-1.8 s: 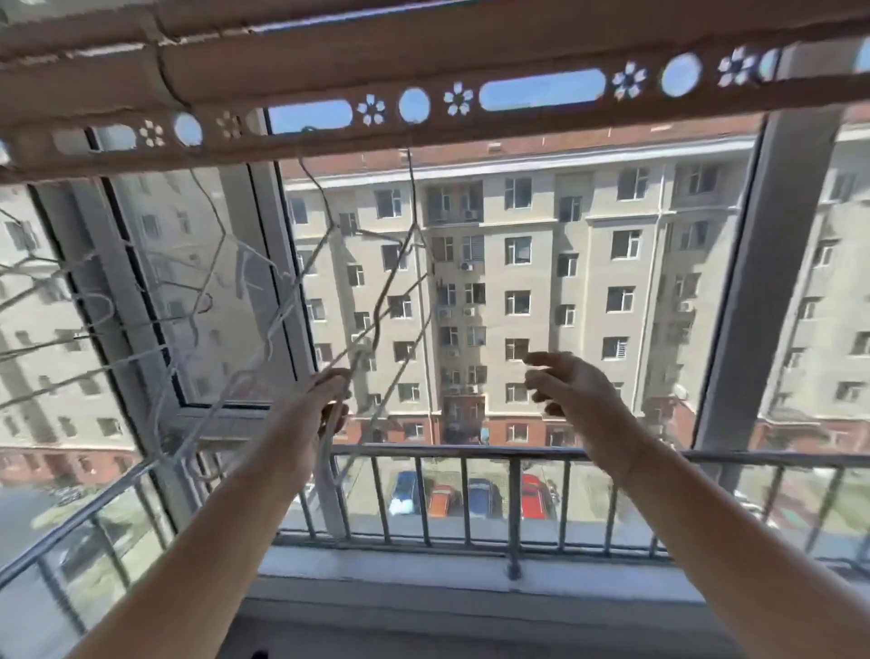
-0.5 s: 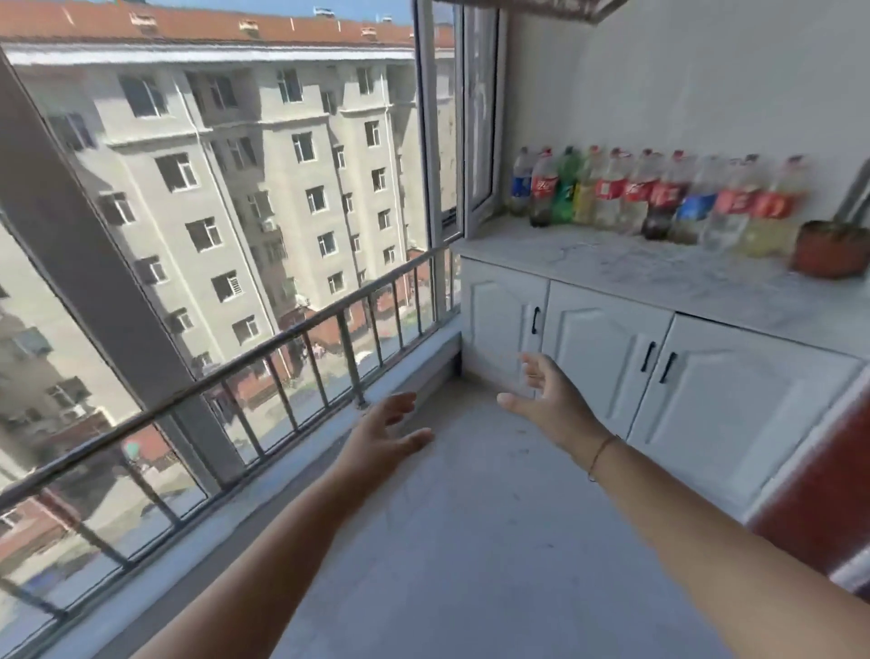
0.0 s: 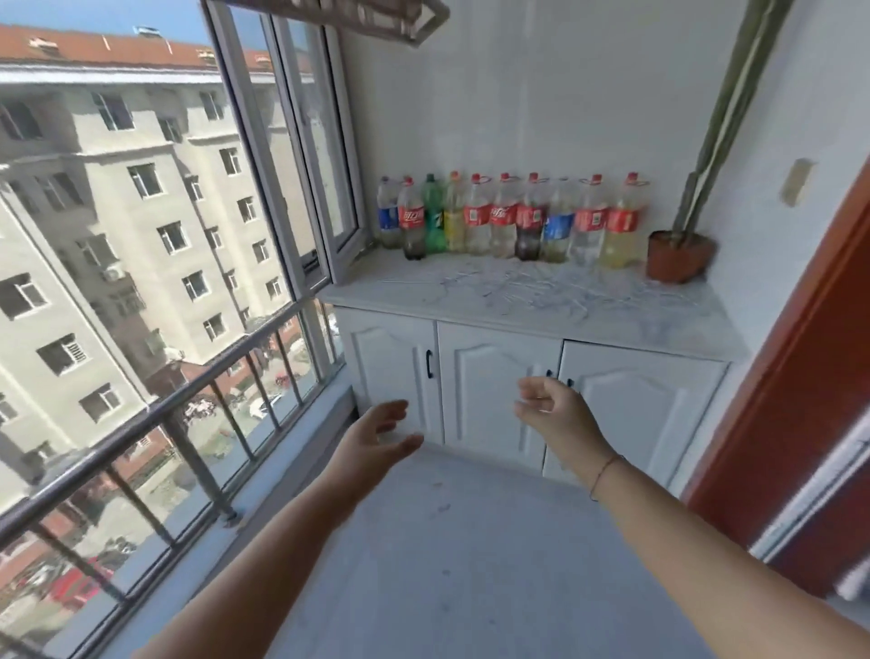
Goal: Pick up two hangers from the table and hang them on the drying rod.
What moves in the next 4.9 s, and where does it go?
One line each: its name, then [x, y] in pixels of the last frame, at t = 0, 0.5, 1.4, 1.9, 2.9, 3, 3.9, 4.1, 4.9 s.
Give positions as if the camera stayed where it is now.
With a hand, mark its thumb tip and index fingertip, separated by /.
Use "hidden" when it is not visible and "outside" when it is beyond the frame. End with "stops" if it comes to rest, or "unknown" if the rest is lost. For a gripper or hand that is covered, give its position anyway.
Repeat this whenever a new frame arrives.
pale teal wire hanger: hidden hidden [588, 279] [582, 280] [552, 260] [545, 260] [529, 270] [524, 268] [491, 263]
pink wire hanger: hidden hidden [566, 282] [566, 282] [566, 282] [566, 282] [563, 270] [573, 269] [531, 254]
left hand: [421, 436]/[411, 401] [494, 319]/[490, 302] [540, 278]/[538, 274] [552, 281]/[551, 278] [549, 250]/[557, 246] [545, 253]/[554, 248] [529, 255]/[536, 251] [524, 250]/[531, 246] [477, 239]/[477, 231]
right hand: [512, 406]/[514, 386] [568, 322]/[568, 314] [593, 298]/[593, 299] [575, 301]/[577, 303] [599, 249]/[588, 257] [595, 272]/[586, 282] [573, 257]/[571, 255] [566, 246]/[565, 245] [516, 226]/[512, 225]

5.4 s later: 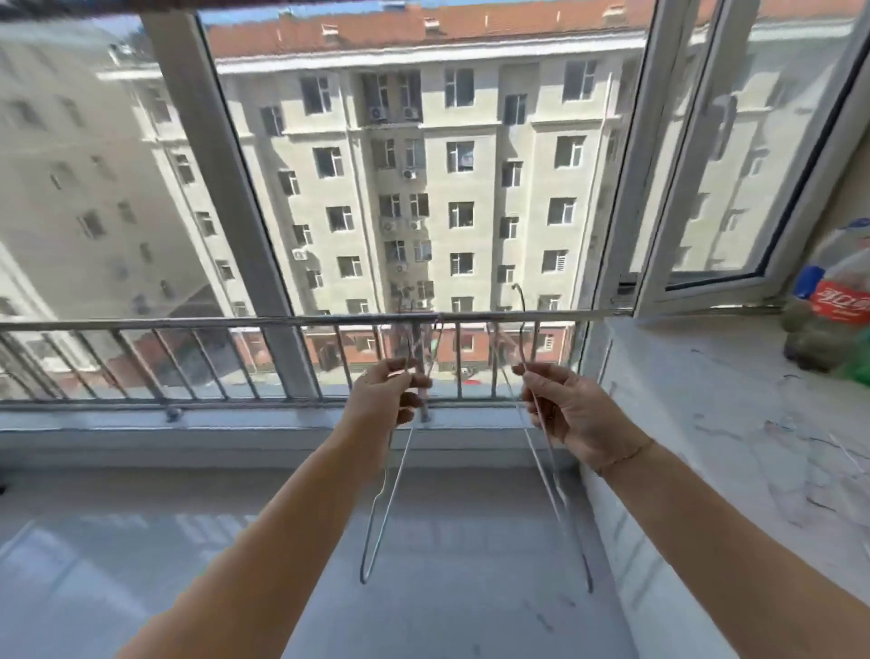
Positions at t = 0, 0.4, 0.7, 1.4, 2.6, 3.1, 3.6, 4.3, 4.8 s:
pale teal wire hanger: [398, 446] outside outside outside outside outside outside hidden hidden
pink wire hanger: [541, 448] [187, 498] outside outside outside outside outside hidden hidden
left hand: [408, 377]/[419, 361] [3, 429]/[22, 415] outside outside outside outside outside [69, 361]/[96, 350] [248, 434]/[270, 419]
right hand: [522, 378]/[513, 371] [152, 401]/[138, 396] outside outside outside outside outside [132, 365]/[163, 353] [301, 461]/[328, 452]

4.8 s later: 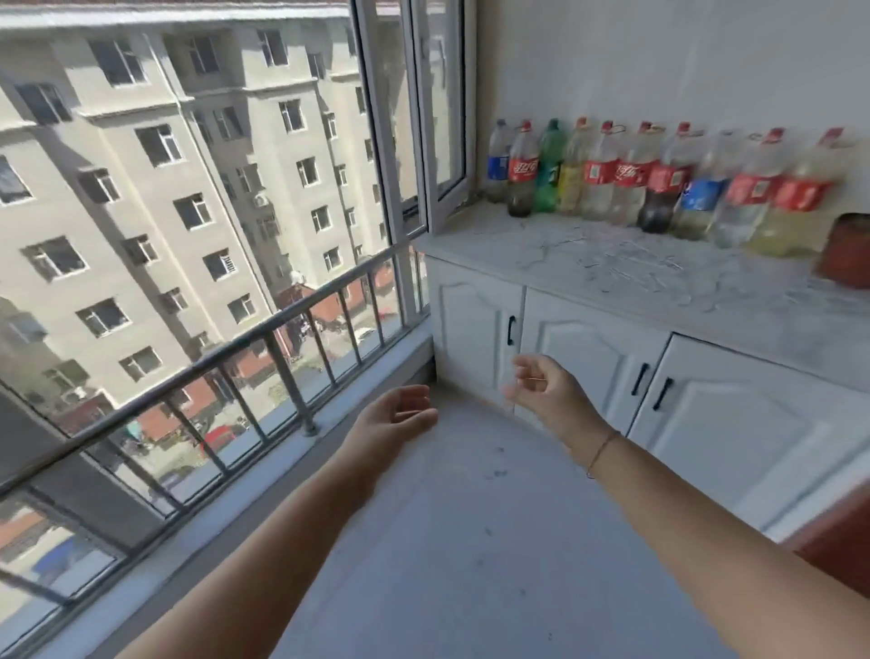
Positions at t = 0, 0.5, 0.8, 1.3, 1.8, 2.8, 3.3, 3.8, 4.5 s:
light pink wire hanger: hidden hidden [594, 253] [594, 253] [594, 253] [590, 251] [583, 245] [587, 240] [587, 218]
pinkish white wire hanger: hidden hidden hidden [620, 255] [620, 255] [620, 255] [620, 256] [622, 238] [626, 216]
left hand: [434, 416]/[432, 391] [557, 291]/[556, 282] [577, 255]/[577, 250] [611, 228]/[607, 227] [615, 240]/[609, 245] [610, 234]/[615, 237] [596, 213]/[601, 213] [601, 207]/[604, 207] [596, 169]/[598, 165]
right hand: [500, 386]/[509, 362] [624, 286]/[623, 282] [642, 260]/[639, 259] [669, 237]/[665, 235] [663, 242]/[660, 239] [654, 224]/[645, 230] [643, 229]/[636, 244] [630, 219]/[624, 222] [622, 186]/[616, 191]

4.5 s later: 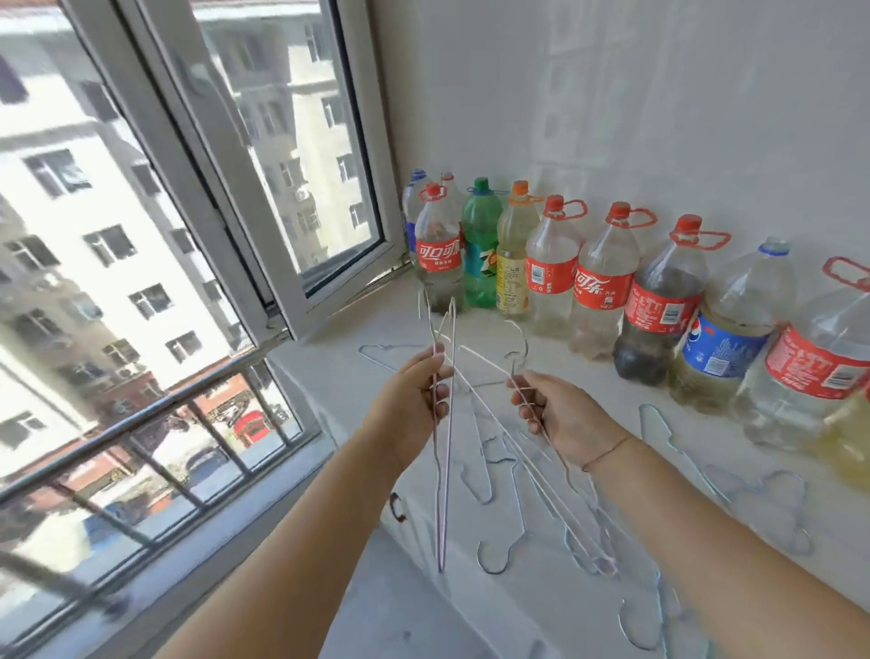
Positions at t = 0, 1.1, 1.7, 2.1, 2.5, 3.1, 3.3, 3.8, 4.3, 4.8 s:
pinkish white wire hanger: [523, 442] outside hidden hidden hidden hidden hidden hidden hidden hidden

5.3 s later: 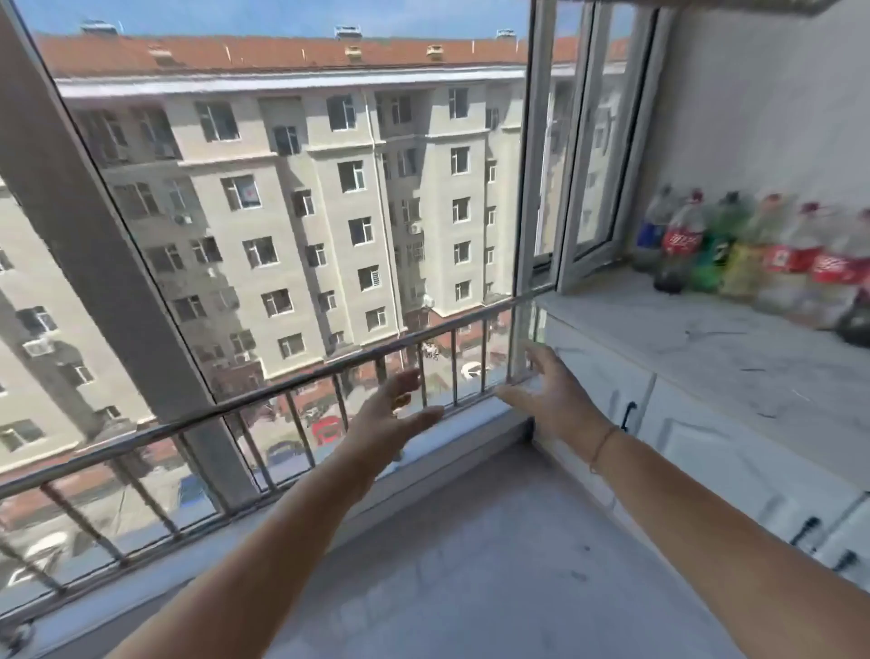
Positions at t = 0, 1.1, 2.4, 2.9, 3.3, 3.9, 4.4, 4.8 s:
pale lavender wire hanger: hidden [808, 342] [799, 352] [774, 354] [776, 351] [765, 333] [762, 329] [726, 315]
small white wire hanger: hidden [812, 383] [812, 383] [812, 383] [805, 388] [810, 372] [832, 336] [778, 308]
left hand: [442, 407]/[426, 368] [718, 345]/[710, 333] [754, 342]/[754, 353] [784, 341]/[794, 344] [775, 333]/[791, 338] [769, 320]/[785, 324] [766, 316]/[770, 306] [734, 295]/[732, 288]
right hand: [494, 385]/[514, 338] [804, 373]/[812, 370] [812, 381]/[814, 375] [823, 363]/[817, 358] [830, 385]/[840, 387] [833, 368]/[834, 366] [827, 328]/[822, 325] [795, 293]/[785, 291]

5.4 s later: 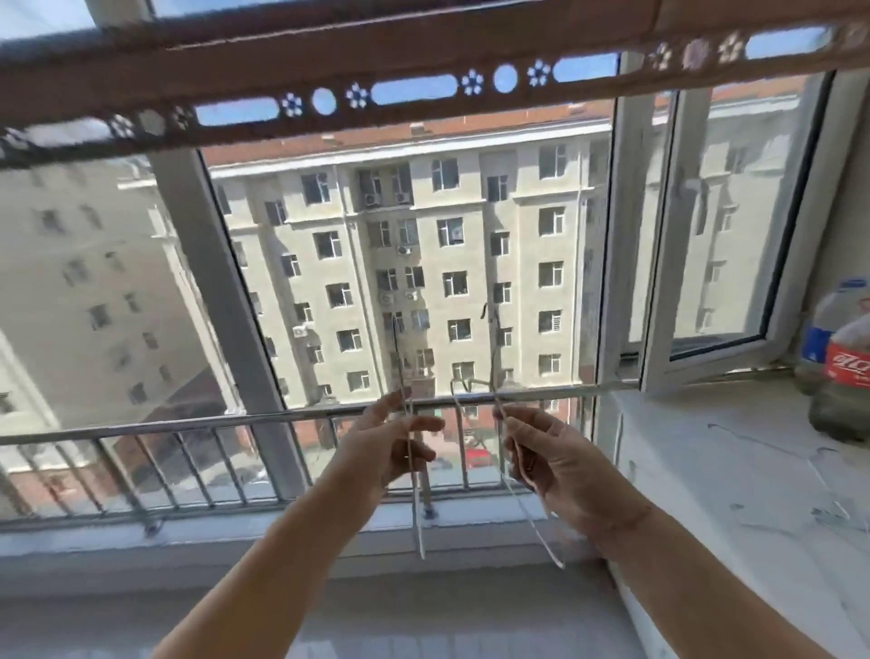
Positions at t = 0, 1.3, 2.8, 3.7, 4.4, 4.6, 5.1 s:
pale lavender wire hanger: [412, 469] outside outside hidden hidden hidden hidden
small white wire hanger: [506, 459] outside outside hidden hidden hidden hidden
left hand: [416, 421]/[420, 391] outside outside [180, 529]/[223, 479] outside/[610, 656] outside outside
right hand: [508, 426]/[494, 416] outside outside [269, 521]/[325, 488] outside outside outside

